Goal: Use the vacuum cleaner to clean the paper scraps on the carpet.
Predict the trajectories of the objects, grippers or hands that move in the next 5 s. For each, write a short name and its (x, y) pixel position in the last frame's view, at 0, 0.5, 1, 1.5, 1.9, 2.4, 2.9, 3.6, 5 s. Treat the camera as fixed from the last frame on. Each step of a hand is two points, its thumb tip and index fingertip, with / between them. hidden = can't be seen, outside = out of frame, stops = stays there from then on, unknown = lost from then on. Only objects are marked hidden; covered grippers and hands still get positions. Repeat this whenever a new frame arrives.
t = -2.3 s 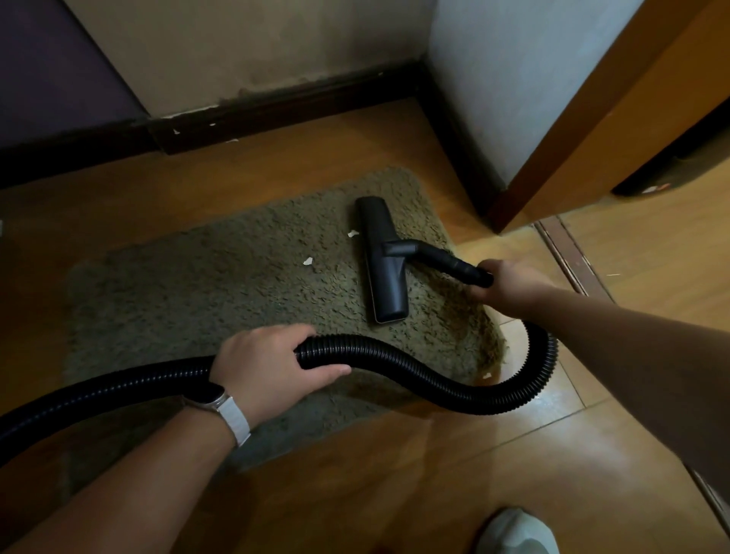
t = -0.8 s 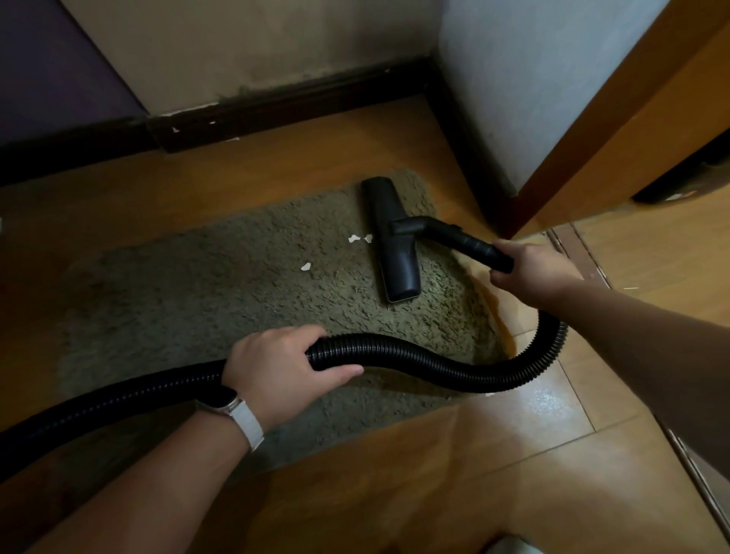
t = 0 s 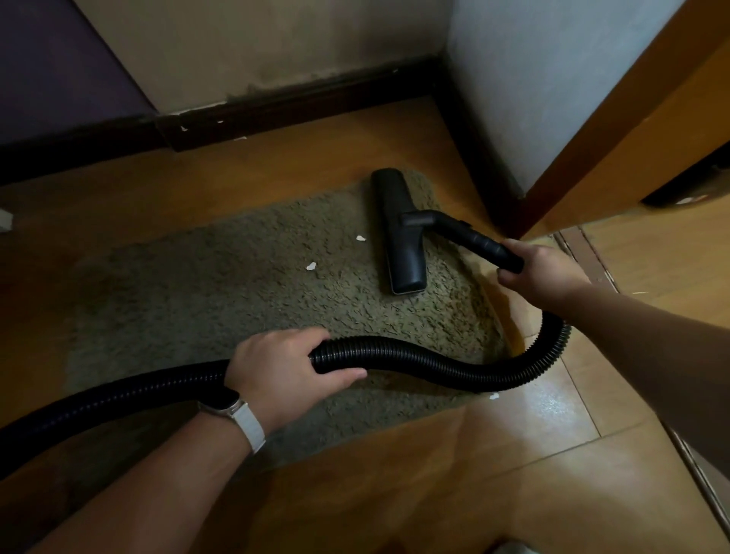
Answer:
black vacuum hose with floor nozzle: (397, 355) (393, 361) (390, 361) (378, 362) (373, 363) (365, 366) (360, 375) (334, 395) (341, 392)
left hand: (369, 367)/(331, 348) (364, 370)/(328, 352) (361, 372)/(326, 356) (348, 373)/(315, 355) (344, 374)/(311, 357) (333, 379)/(300, 362) (323, 393)/(293, 373) (299, 413)/(267, 387) (300, 418)/(267, 394)
right hand: (500, 271)/(497, 250) (446, 271)/(436, 237) (453, 267)/(447, 235) (433, 265)/(427, 238) (409, 260)/(399, 234) (409, 263)/(399, 230) (410, 267)/(400, 240) (349, 290)/(334, 259) (421, 268)/(404, 233)

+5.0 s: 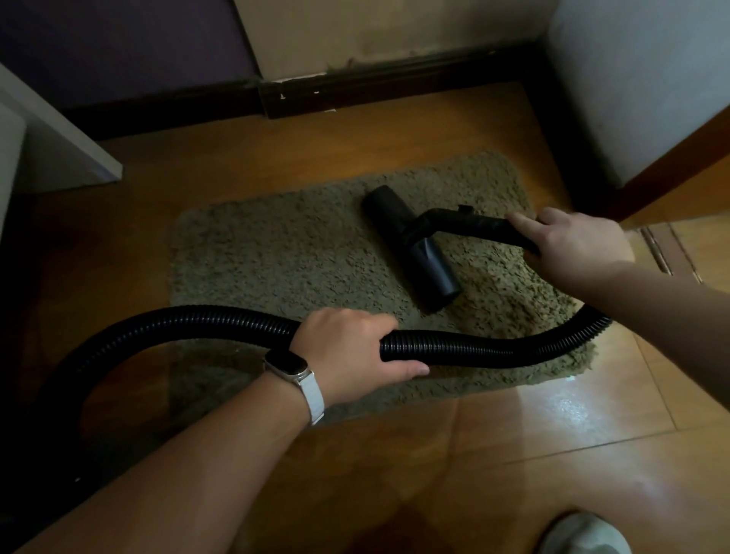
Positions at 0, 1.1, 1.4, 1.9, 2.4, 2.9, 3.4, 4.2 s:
black vacuum hose with floor nozzle: (447, 348) (440, 360) (435, 365) (443, 371) (440, 370) (434, 372) (441, 368) (438, 379)
left hand: (430, 361)/(387, 340) (424, 366)/(384, 345) (421, 369)/(384, 344) (427, 374)/(390, 347) (424, 377)/(385, 352) (417, 380)/(376, 354) (425, 375)/(386, 352) (423, 382)/(386, 354)
right hand: (525, 244)/(510, 209) (500, 267)/(491, 234) (475, 271)/(464, 237) (510, 282)/(499, 248) (510, 275)/(501, 241) (475, 271)/(466, 237) (522, 280)/(515, 247) (484, 290)/(470, 258)

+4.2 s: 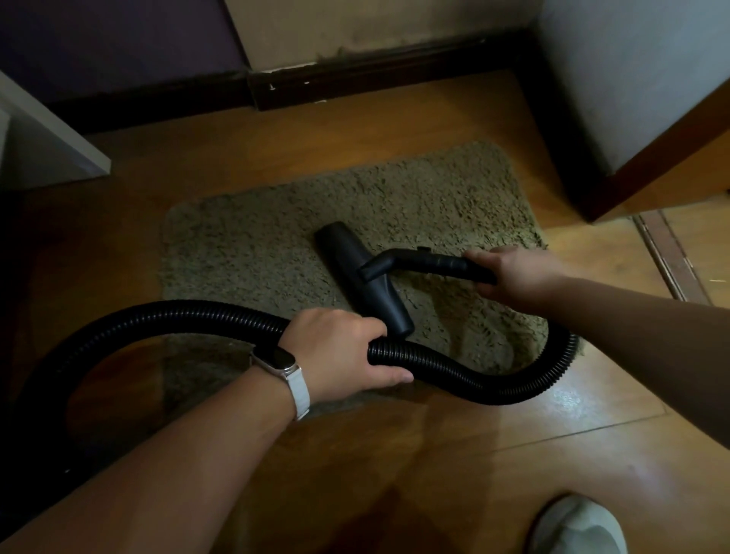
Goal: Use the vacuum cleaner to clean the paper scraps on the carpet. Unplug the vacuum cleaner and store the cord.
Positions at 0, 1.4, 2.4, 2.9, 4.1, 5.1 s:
black vacuum hose with floor nozzle: (431, 367) (353, 504) (365, 488) (322, 456) stops
left hand: (414, 369)/(378, 342) (315, 506)/(307, 455) (320, 466)/(323, 400) outside/(54, 487) outside outside
right hand: (476, 278)/(462, 247) (389, 416)/(360, 388) (404, 413)/(378, 375) (196, 480)/(168, 421) outside (3, 520)/outside

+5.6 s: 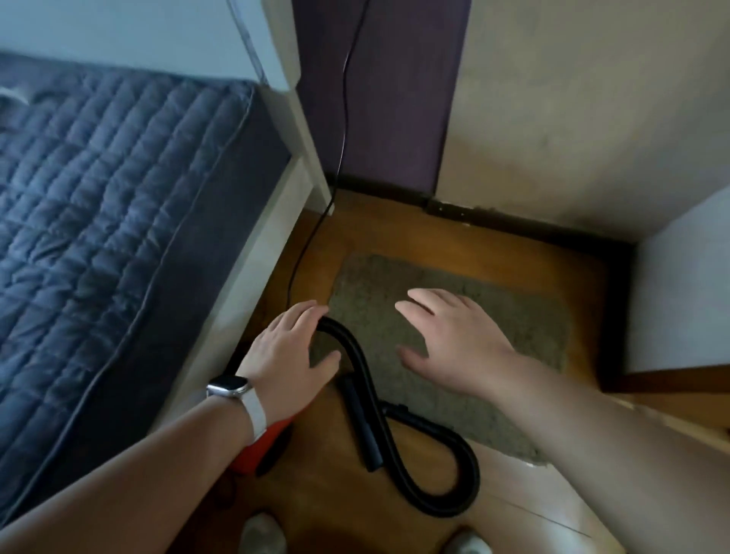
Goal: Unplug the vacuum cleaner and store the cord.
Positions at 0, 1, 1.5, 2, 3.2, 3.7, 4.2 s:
red and gray canister vacuum cleaner: (262, 440) (262, 440) (262, 440) (262, 440) (262, 440) (262, 440) (262, 410)
black power plug with cord: hidden outside outside outside (218, 239) (251, 397) (272, 391)
left hand: (339, 344)/(327, 296) outside outside outside (236, 261)/(250, 280) (246, 404)/(235, 403) (259, 394)/(244, 375)
right hand: (391, 343)/(393, 295) outside outside outside (302, 288)/(306, 239) (328, 409)/(340, 373) (366, 431)/(383, 403)

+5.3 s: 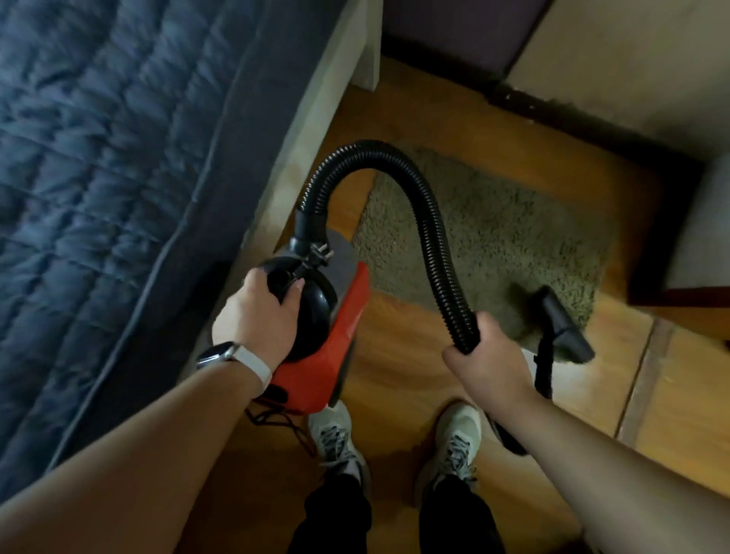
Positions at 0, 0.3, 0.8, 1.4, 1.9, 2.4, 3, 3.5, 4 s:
black vacuum hose with floor nozzle: (459, 320) (627, 311) hidden hidden hidden hidden hidden hidden hidden
red and gray canister vacuum cleaner: (314, 326) (271, 372) hidden hidden hidden hidden hidden hidden hidden
black power plug with cord: (316, 257) (275, 237) hidden hidden hidden hidden hidden hidden hidden
left hand: (298, 274)/(270, 281) (227, 285)/(199, 276) unknown
right hand: (446, 348)/(460, 333) (576, 352)/(620, 325) unknown

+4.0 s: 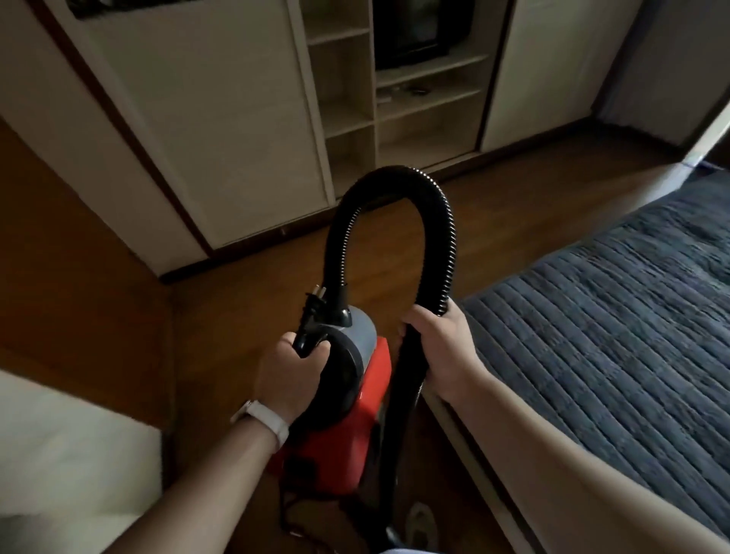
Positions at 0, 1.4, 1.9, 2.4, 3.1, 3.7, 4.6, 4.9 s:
black vacuum hose with floor nozzle: (431, 303) (338, 96) (371, 59) (402, 43) (453, 20) (531, 4) outside outside
red and gray canister vacuum cleaner: (340, 400) (286, 151) (324, 104) (352, 79) (404, 48) (477, 33) (567, 14) (592, 17)
black power plug with cord: (314, 304) (277, 97) (321, 59) (355, 43) (419, 17) (490, 5) outside outside
left hand: (324, 340)/(317, 352) (287, 113)/(283, 123) (328, 76)/(325, 83) (359, 57)/(355, 62) (417, 31)/(413, 36) (487, 17)/(483, 21) outside/(579, 5) (609, 4)/(604, 7)
right hand: (401, 322)/(415, 317) (327, 108)/(331, 102) (360, 71)/(365, 64) (390, 54)/(396, 50) (444, 30)/(446, 23) (519, 13)/(524, 6) outside outside

